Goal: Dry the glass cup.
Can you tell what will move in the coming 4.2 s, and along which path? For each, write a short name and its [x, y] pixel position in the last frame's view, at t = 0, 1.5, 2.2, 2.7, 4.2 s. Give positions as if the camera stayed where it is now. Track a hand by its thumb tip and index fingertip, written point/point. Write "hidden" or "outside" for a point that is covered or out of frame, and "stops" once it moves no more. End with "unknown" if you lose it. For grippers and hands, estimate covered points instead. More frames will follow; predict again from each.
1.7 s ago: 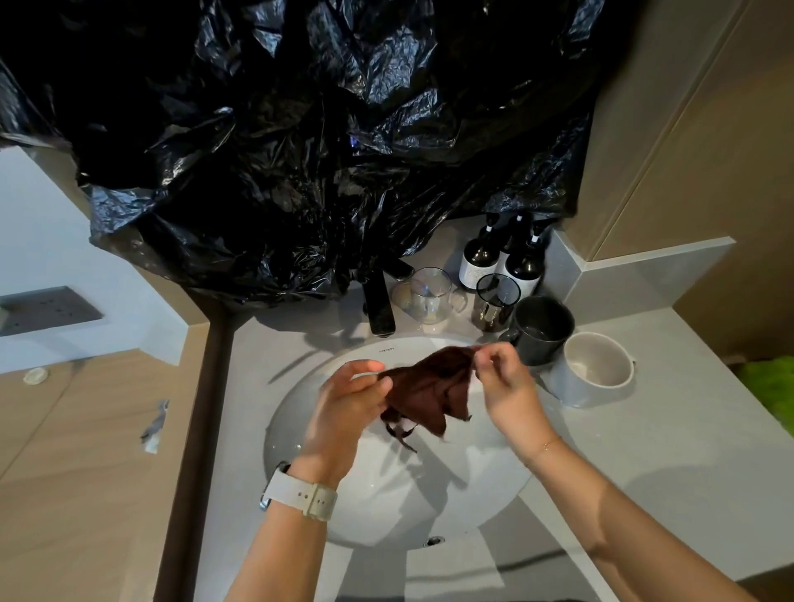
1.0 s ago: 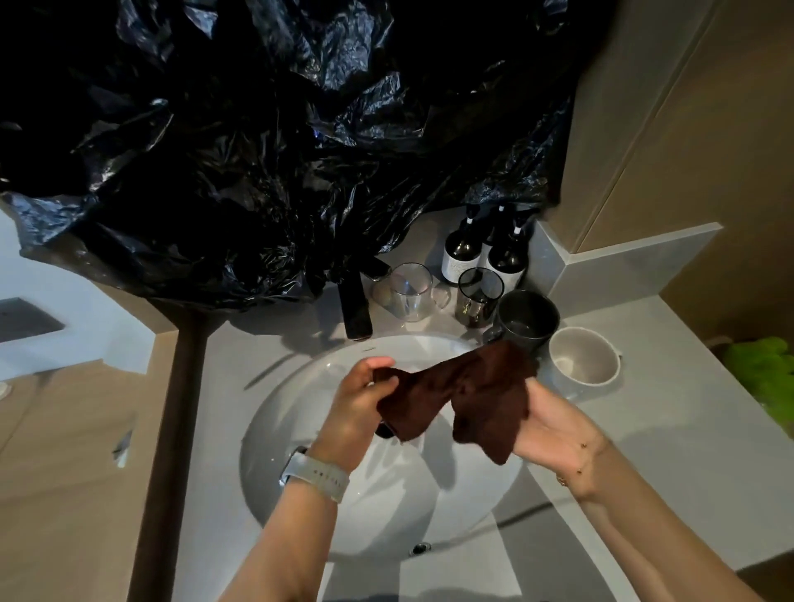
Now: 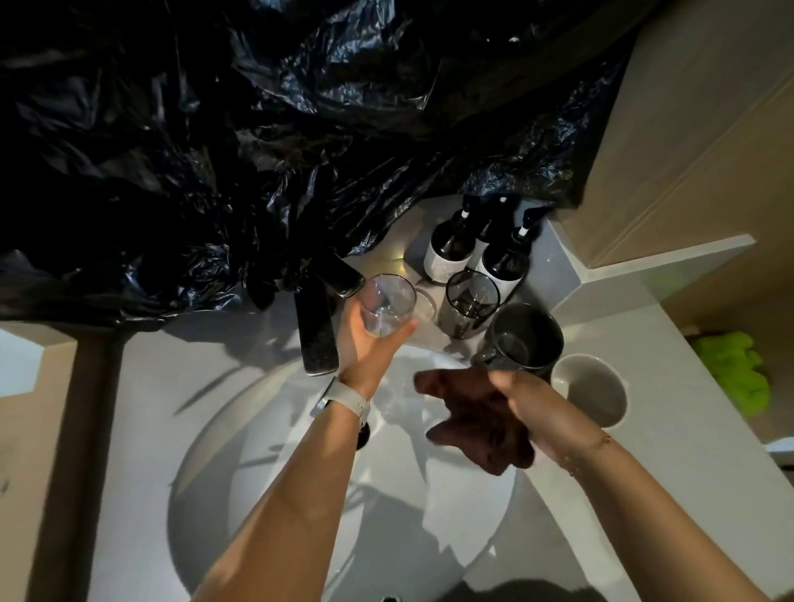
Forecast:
dark brown cloth: [481, 420] [380, 478] [382, 477] [388, 488] [398, 504]
clear glass cup: [386, 307] [347, 522] [343, 488] [345, 496] [347, 524]
left hand: [421, 319]/[385, 283] [345, 477]/[365, 487] [327, 448]/[350, 486] [338, 446]/[355, 498] [326, 444]/[385, 504]
right hand: [472, 383]/[444, 388] [377, 508]/[389, 499] [353, 536]/[343, 510] [362, 554]/[349, 501] [324, 569]/[345, 527]

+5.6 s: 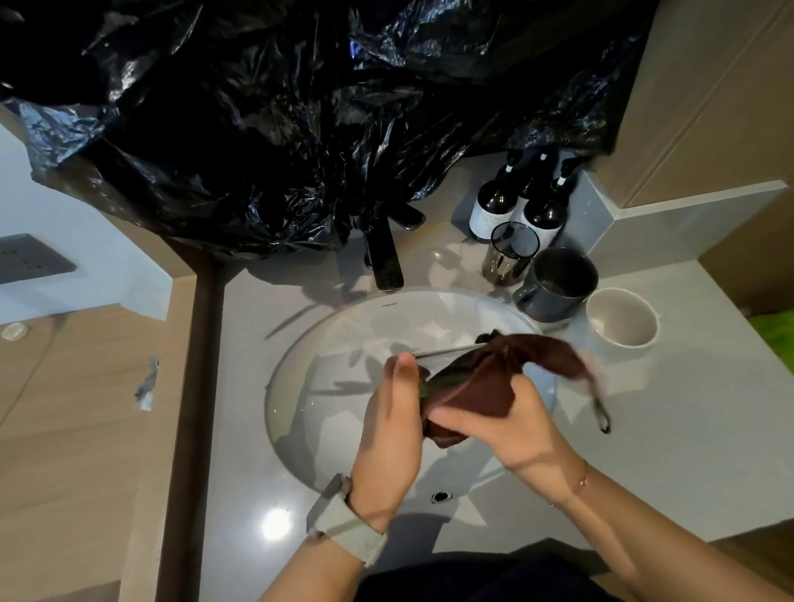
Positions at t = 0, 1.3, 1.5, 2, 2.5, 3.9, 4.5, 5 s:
dark brown cloth: [486, 380] [471, 385] [467, 392] [456, 388] [450, 378] [444, 451] [466, 404] [460, 402]
clear glass cup: [440, 386] [419, 396] [413, 388] [408, 388] [403, 385] [406, 445] [412, 416] [399, 406]
left hand: [407, 345]/[436, 386] [417, 382]/[415, 366] [372, 340]/[440, 389] [404, 367]/[412, 362] [397, 359]/[405, 364] [397, 420]/[410, 416] [390, 391]/[429, 422] [369, 384]/[418, 401]
right hand: [430, 410]/[431, 394] [445, 351]/[435, 366] [420, 378]/[424, 379] [441, 348]/[429, 369] [424, 343]/[414, 358] [408, 431]/[395, 429] [428, 421]/[441, 436] [431, 430]/[441, 425]

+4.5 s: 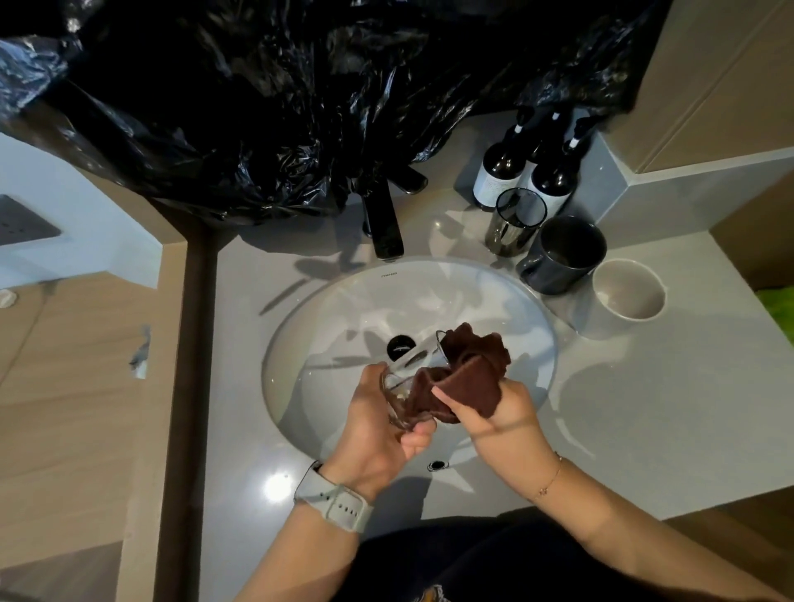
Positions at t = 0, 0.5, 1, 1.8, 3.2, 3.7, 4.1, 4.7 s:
dark brown cloth: [466, 376] [461, 373] [476, 318] [472, 312] [422, 333] [431, 338] [436, 379] [438, 375]
clear glass cup: [411, 387] [398, 377] [450, 366] [404, 341] [408, 381] [397, 363] [407, 339] [404, 330]
left hand: [389, 362]/[428, 393] [367, 354]/[417, 372] [419, 340]/[419, 337] [363, 341]/[370, 341] [379, 361]/[406, 363] [382, 347]/[405, 359] [412, 342]/[412, 350] [414, 331]/[415, 339]
right hand: [427, 392]/[441, 408] [430, 401]/[441, 397] [475, 294]/[451, 306] [478, 297]/[460, 290] [424, 322]/[399, 342] [410, 347]/[414, 336] [426, 304]/[417, 325] [417, 297]/[401, 318]

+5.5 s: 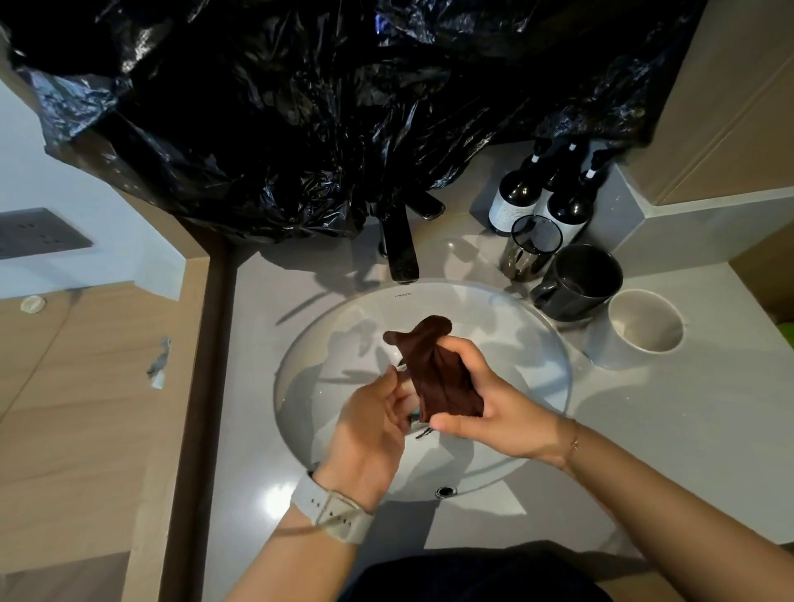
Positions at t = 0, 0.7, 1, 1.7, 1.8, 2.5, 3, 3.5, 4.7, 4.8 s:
dark brown cloth: [438, 370] [448, 371] [446, 380] [489, 388] [476, 365] [461, 417] [451, 378] [446, 373] [452, 394] [466, 406]
clear glass cup: [417, 393] [424, 397] [419, 372] [430, 376] [441, 380] [425, 377] [420, 380] [420, 383] [401, 389] [403, 391]
left hand: [395, 369]/[414, 371] [413, 379]/[415, 379] [407, 362]/[422, 383] [409, 396]/[417, 402] [415, 395]/[427, 410] [389, 339]/[440, 356] [394, 348]/[422, 366] [397, 338]/[411, 361] [385, 367]/[405, 388] [384, 369]/[403, 386]
right hand: [426, 421]/[427, 342] [431, 410]/[443, 352] [438, 346]/[431, 348] [456, 344]/[455, 375] [437, 373]/[459, 385] [445, 359]/[445, 350] [453, 371]/[432, 366] [451, 434]/[393, 413] [470, 452]/[426, 400] [488, 448]/[445, 376]

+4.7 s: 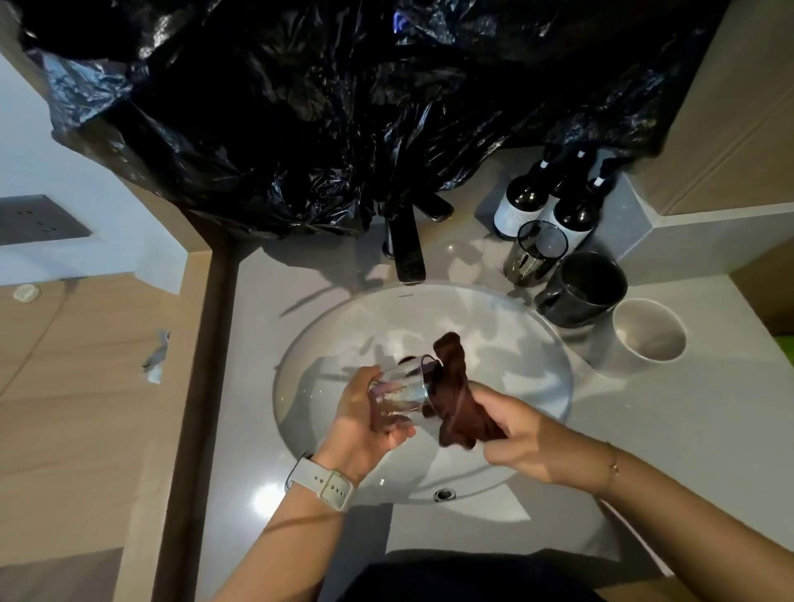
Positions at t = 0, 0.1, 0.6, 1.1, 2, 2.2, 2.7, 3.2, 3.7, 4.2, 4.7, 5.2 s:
dark brown cloth: [457, 397] [471, 410] [450, 357] [448, 374] [471, 447] [463, 453] [455, 396] [485, 425] [466, 375] [463, 383] [466, 388] [530, 392]
clear glass cup: [404, 391] [406, 393] [429, 413] [403, 395] [414, 401] [411, 390] [421, 396] [426, 368] [421, 375] [416, 388] [423, 385] [431, 350]
left hand: [388, 369]/[408, 390] [387, 370]/[407, 388] [409, 382]/[433, 409] [381, 369]/[407, 390] [389, 357]/[406, 389] [392, 355]/[408, 385] [400, 366]/[423, 395] [385, 339]/[401, 353] [398, 346]/[405, 366] [409, 366]/[414, 369] [404, 355]/[433, 377] [411, 329]/[456, 348]
right hand: [474, 457]/[430, 403] [493, 453]/[449, 379] [454, 387]/[450, 376] [451, 386]/[433, 385] [417, 406]/[425, 418] [413, 398]/[420, 409] [441, 393]/[432, 395] [454, 385]/[455, 414] [450, 403]/[454, 366] [443, 370]/[425, 369] [439, 420]/[434, 404] [527, 364]/[525, 355]

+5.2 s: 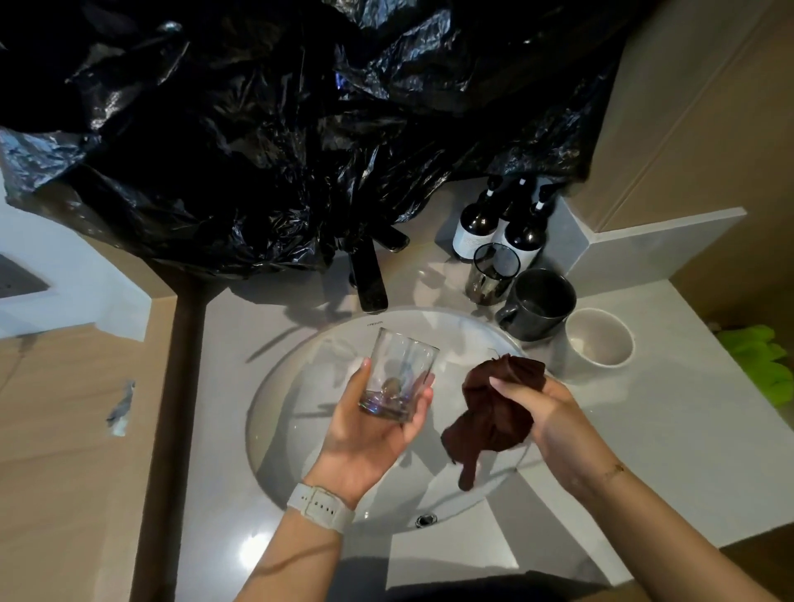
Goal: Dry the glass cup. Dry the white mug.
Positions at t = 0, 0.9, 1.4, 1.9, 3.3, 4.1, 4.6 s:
dark brown cloth: [494, 407] [553, 312] [566, 317] [712, 376] [586, 362] [440, 370] [440, 388]
clear glass cup: [397, 375] [436, 261] [424, 257] stops
white mug: [593, 345] [593, 345] [593, 345] [593, 345] [422, 397] [386, 370] [391, 386]
left hand: [376, 357]/[422, 370] [464, 282]/[427, 259] [458, 273]/[398, 261] [585, 377]/[557, 339] [404, 358]/[429, 368] [409, 351]/[403, 351] [413, 354]/[406, 355]
right hand: [489, 380]/[487, 372] [549, 298]/[544, 294] [562, 298]/[546, 301] [715, 346]/[676, 348] [591, 324]/[562, 332] [443, 357]/[428, 329] [438, 354]/[432, 353]

